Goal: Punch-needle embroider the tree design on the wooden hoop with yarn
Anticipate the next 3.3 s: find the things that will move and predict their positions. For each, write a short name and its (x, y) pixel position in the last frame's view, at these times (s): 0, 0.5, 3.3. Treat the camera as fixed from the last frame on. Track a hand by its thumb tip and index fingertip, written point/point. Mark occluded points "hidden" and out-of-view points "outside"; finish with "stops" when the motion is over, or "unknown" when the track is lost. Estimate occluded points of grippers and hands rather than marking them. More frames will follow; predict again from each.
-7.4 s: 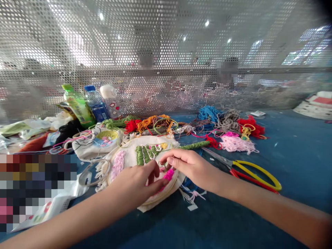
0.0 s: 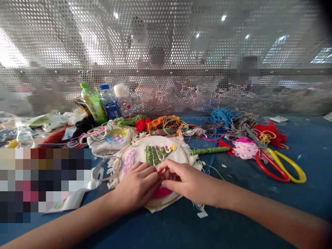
left hand: (161, 181)/(159, 186) (161, 182)/(160, 184) (162, 176)/(163, 179)
right hand: (164, 183)/(158, 177) (167, 178)/(165, 180) (302, 142)/(295, 138)

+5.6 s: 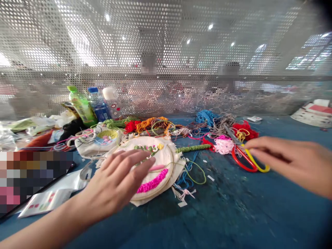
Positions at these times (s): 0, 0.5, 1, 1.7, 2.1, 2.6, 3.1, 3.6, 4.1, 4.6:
thin white tape roll: (91, 169) (91, 169) (115, 162) (154, 151) (154, 166) (155, 170) (163, 169) (164, 184) (168, 178) (154, 159)
left hand: (139, 174)/(152, 161) (131, 191)/(137, 192) unknown
right hand: (243, 162)/(231, 157) (199, 171)/(191, 174) (194, 155)/(190, 157) (163, 158)/(157, 160) (159, 175)/(152, 176) (157, 176)/(160, 183) (166, 170)/(165, 177) (172, 188)/(171, 190) (170, 179)/(170, 183) (163, 174)/(157, 167)

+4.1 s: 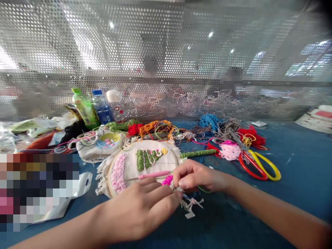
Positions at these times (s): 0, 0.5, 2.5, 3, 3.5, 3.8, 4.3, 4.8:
thin white tape roll: (179, 188) (163, 166) (185, 112) (167, 121) stops
green yarn strand: (205, 190) (205, 190) (205, 190) (204, 192) (204, 194) (203, 198) (180, 174) (167, 171)
small white tape strip: hidden hidden hidden hidden hidden (163, 190) (163, 181) (162, 183)
left hand: (168, 207)/(178, 205) (161, 170)/(151, 173) unknown
right hand: (179, 188)/(179, 193) (171, 182)/(165, 174) (195, 116)/(187, 113) (166, 167)/(157, 165) (171, 165)/(167, 170) (179, 159)/(173, 162) (181, 169)/(172, 172) (177, 171)/(171, 174)

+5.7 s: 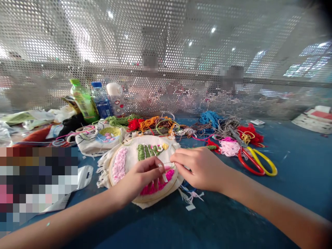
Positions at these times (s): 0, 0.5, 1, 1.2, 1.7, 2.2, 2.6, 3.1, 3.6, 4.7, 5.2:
green yarn strand: (170, 163) (170, 164) (169, 160) (169, 163) (169, 167) (165, 170) hidden hidden hidden (162, 167) (162, 167)
small white tape strip: (165, 177) (165, 174) (164, 170) (165, 172) (168, 180) (171, 183) (170, 190) (171, 191) (170, 177) (161, 170) (161, 169)
left hand: (166, 170)/(162, 176) (166, 166)/(162, 171) (162, 164)/(162, 165) (157, 160)/(162, 167) (166, 166)/(161, 176) (166, 170)/(163, 179) (165, 178)/(160, 188) (168, 180)/(159, 188) (167, 166)/(159, 174) (163, 162)/(156, 168) (163, 158)/(156, 165)
right hand: (179, 165)/(174, 168) (177, 164)/(175, 167) (179, 159)/(174, 164) (179, 161)/(175, 165) (180, 165)/(180, 171) (173, 172)/(168, 177) (174, 180)/(173, 185) (175, 184)/(174, 188) (170, 172)/(169, 176) (171, 170)/(171, 175) (171, 169)/(171, 174)

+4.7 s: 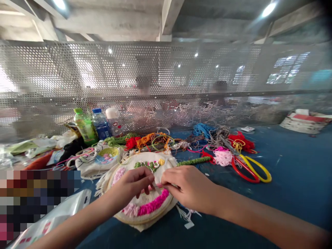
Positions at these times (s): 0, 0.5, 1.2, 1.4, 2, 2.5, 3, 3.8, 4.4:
green yarn strand: (159, 184) (159, 184) (158, 177) (160, 174) (162, 178) (166, 183) (193, 192) (190, 191) (188, 187)
small white tape strip: (156, 187) (156, 186) (153, 180) (153, 176) (150, 176) (144, 169) (104, 146) hidden hidden
left hand: (157, 178)/(152, 185) (157, 174)/(151, 182) (154, 173)/(149, 185) (153, 171)/(149, 183) (153, 171)/(150, 183) (144, 162)/(141, 173) (103, 148)/(109, 145) (145, 175)/(144, 179) (149, 176)/(149, 175)
right hand: (165, 186)/(166, 191) (166, 185)/(167, 189) (166, 177)/(163, 182) (169, 173)/(167, 179) (171, 175)/(178, 183) (172, 183)/(177, 191) (175, 171)/(175, 174) (179, 170)/(173, 172) (174, 171)/(169, 173)

